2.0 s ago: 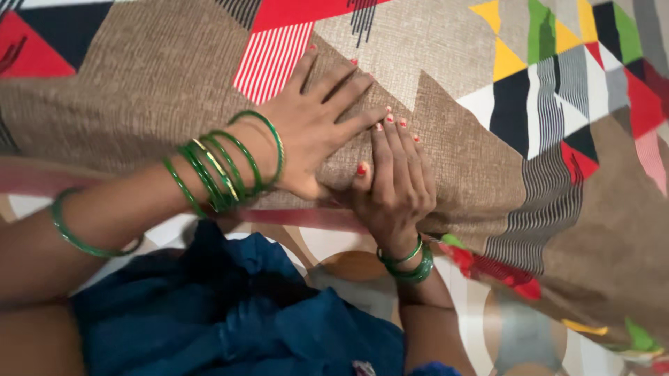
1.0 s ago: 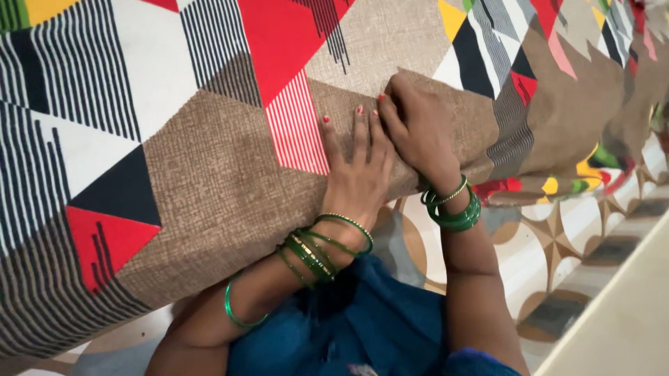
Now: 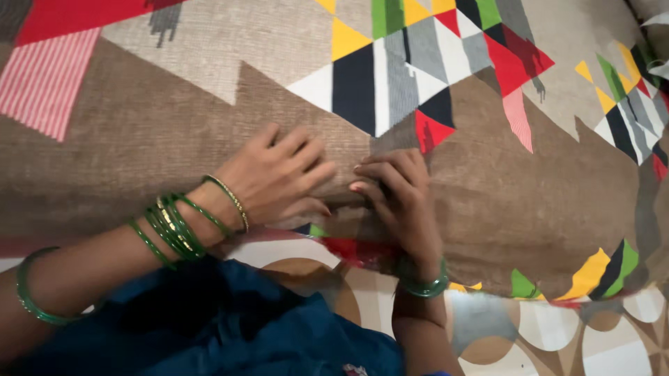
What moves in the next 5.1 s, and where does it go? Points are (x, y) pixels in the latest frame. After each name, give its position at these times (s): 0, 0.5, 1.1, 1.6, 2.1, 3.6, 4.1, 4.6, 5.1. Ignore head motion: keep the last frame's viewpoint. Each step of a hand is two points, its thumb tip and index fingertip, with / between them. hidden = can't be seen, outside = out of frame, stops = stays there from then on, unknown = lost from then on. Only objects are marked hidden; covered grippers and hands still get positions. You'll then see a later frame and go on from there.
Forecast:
brown bedsheet with colorful geometric pattern: (345, 125) (350, 127) (350, 126) (336, 123) (331, 121) (284, 122) (324, 130) (370, 124) (389, 124)
left hand: (315, 203)/(315, 165) (319, 188)/(324, 176) (298, 196)/(283, 157) (284, 183)/(276, 166) (264, 175)/(270, 162) (177, 185)/(180, 171) (276, 205)/(279, 146) (349, 200)/(361, 117) (317, 212)/(343, 127)
right hand: (354, 185)/(359, 169) (355, 178)/(363, 171) (354, 187)/(370, 163) (347, 184)/(348, 175) (325, 178)/(330, 171) (240, 187)/(228, 178) (290, 203)/(292, 171) (382, 172)/(407, 128) (360, 183)/(384, 141)

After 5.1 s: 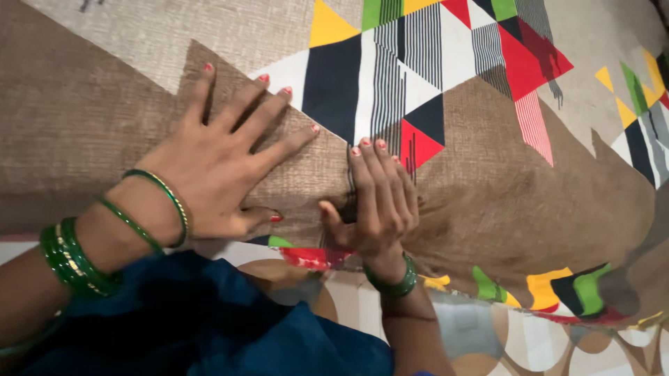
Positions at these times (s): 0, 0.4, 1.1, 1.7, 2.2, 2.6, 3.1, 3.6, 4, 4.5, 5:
brown bedsheet with colorful geometric pattern: (366, 131) (362, 136) (298, 123) (302, 118) (380, 108) (446, 129) (402, 149) (383, 142) (392, 141) (373, 139) (362, 147)
left hand: (278, 220)/(313, 128) (280, 224)/(326, 125) (362, 183)/(382, 133) (381, 176)/(387, 129) (345, 218)/(361, 112) (317, 204)/(339, 128) (330, 204)/(346, 140) (341, 179)/(325, 149) (336, 189)/(311, 155) (342, 185)/(317, 156) (342, 158)/(323, 150)
right hand: (324, 196)/(359, 149) (299, 201)/(329, 158) (369, 176)/(372, 171) (380, 177)/(387, 174) (344, 195)/(369, 158) (335, 187)/(349, 166) (339, 184)/(351, 164) (286, 269)/(304, 246) (271, 266)/(265, 258) (280, 254)/(290, 225) (274, 255)/(281, 216)

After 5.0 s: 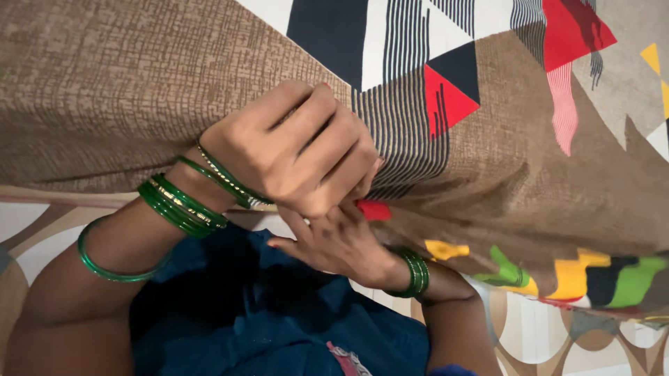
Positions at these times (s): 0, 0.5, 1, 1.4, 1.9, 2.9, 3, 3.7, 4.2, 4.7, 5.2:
brown bedsheet with colorful geometric pattern: (387, 120) (396, 116) (392, 121) (393, 121) (396, 122) (364, 117) (353, 120) (358, 138) (366, 128) (380, 129) (373, 121)
left hand: (368, 137)/(343, 125) (363, 131)/(347, 117) (357, 140)/(350, 122) (360, 145)/(345, 128) (361, 150)/(350, 129) (348, 161)/(346, 134) (349, 178)/(350, 144) (254, 187)/(272, 162) (254, 198)/(285, 154) (325, 221)/(323, 130) (355, 188)/(350, 131)
right hand: (273, 241)/(282, 198) (283, 217)/(320, 185) (225, 254)/(245, 198) (257, 224)/(299, 190) (205, 249)/(240, 229) (319, 182)/(328, 172) (321, 189)/(328, 192) (325, 186)/(338, 193) (308, 208)/(328, 183) (329, 211)/(345, 174) (401, 163)/(412, 149)

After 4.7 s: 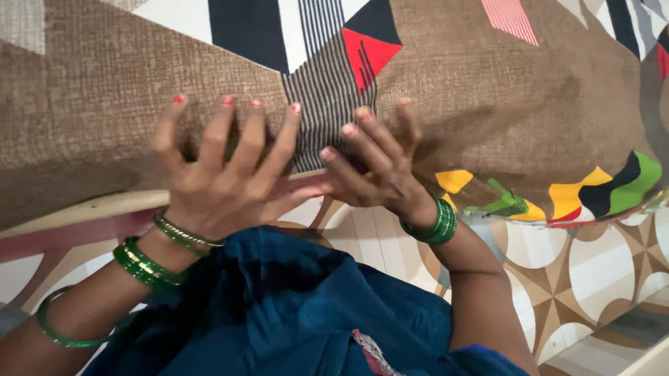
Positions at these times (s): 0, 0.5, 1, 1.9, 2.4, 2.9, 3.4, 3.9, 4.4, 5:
brown bedsheet with colorful geometric pattern: (345, 94) (336, 87) (323, 72) (281, 47) (249, 100) (210, 65) (326, 56) (393, 71) (363, 71) (261, 48)
left hand: (316, 191)/(292, 105) (335, 153)/(316, 100) (272, 71)/(269, 52) (283, 95)/(271, 11) (353, 151)/(359, 98) (282, 168)/(314, 113) (237, 157)/(232, 95) (220, 135)/(229, 76) (234, 132)/(245, 85) (282, 144)/(272, 55)
right hand: (318, 184)/(324, 145) (372, 121)/(378, 106) (335, 96)/(332, 65) (315, 72)/(324, 81) (331, 7)/outside (269, 23)/outside (285, 107)/(273, 52) (284, 115)/(274, 63) (290, 120)/(285, 73) (297, 113)/(280, 74)

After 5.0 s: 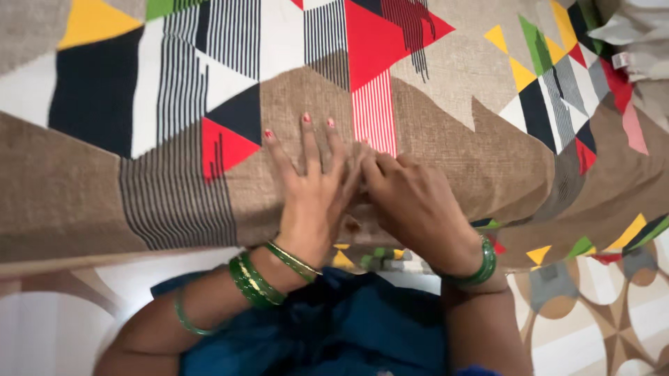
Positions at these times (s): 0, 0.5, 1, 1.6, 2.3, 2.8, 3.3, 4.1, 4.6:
brown bedsheet with colorful geometric pattern: (355, 131) (392, 140) (438, 181) (408, 178) (406, 185) (418, 191) (412, 200) (400, 184) (399, 187)
left hand: (352, 212)/(363, 137) (354, 203)/(361, 130) (345, 203)/(352, 137) (377, 222)/(383, 178) (373, 208)/(388, 183) (359, 219)/(379, 169) (354, 208)/(364, 163) (360, 215)/(370, 168) (368, 196)/(381, 184)
right hand: (378, 191)/(371, 156) (364, 200)/(373, 155) (384, 231)/(377, 197) (380, 222)/(396, 206) (383, 224)/(375, 225) (343, 253)/(355, 245) (329, 276)/(319, 273) (395, 209)/(402, 202) (408, 210)/(410, 215)

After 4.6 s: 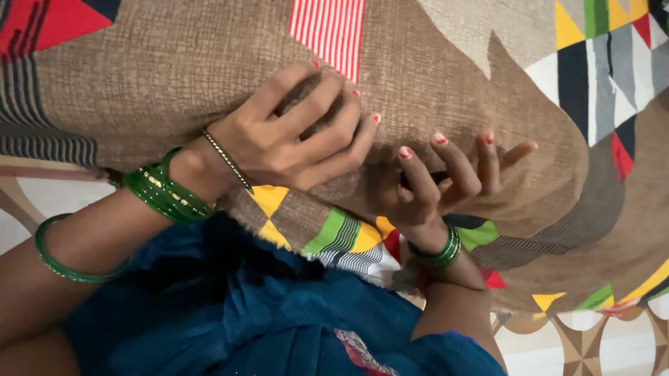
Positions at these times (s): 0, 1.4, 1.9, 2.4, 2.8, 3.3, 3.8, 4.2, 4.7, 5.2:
brown bedsheet with colorful geometric pattern: (392, 120) (382, 136) (390, 147) (403, 143) (412, 139) (392, 135) (382, 127) (394, 122) (427, 133) (499, 156)
left hand: (347, 124)/(367, 109) (344, 173)/(384, 155) (340, 168)/(387, 164) (337, 170)/(391, 161) (335, 192)/(391, 160) (336, 190)/(389, 164) (329, 201)/(378, 166) (363, 251)/(393, 179) (400, 158)/(419, 74) (419, 199)/(463, 98)
right hand: (398, 156)/(399, 160) (404, 188)/(407, 195) (301, 237)/(309, 248) (335, 209)/(327, 185) (337, 199)/(346, 167) (349, 188)/(346, 152) (384, 201)/(387, 193) (404, 147)/(423, 136) (454, 139)/(475, 84) (424, 160)/(468, 103)

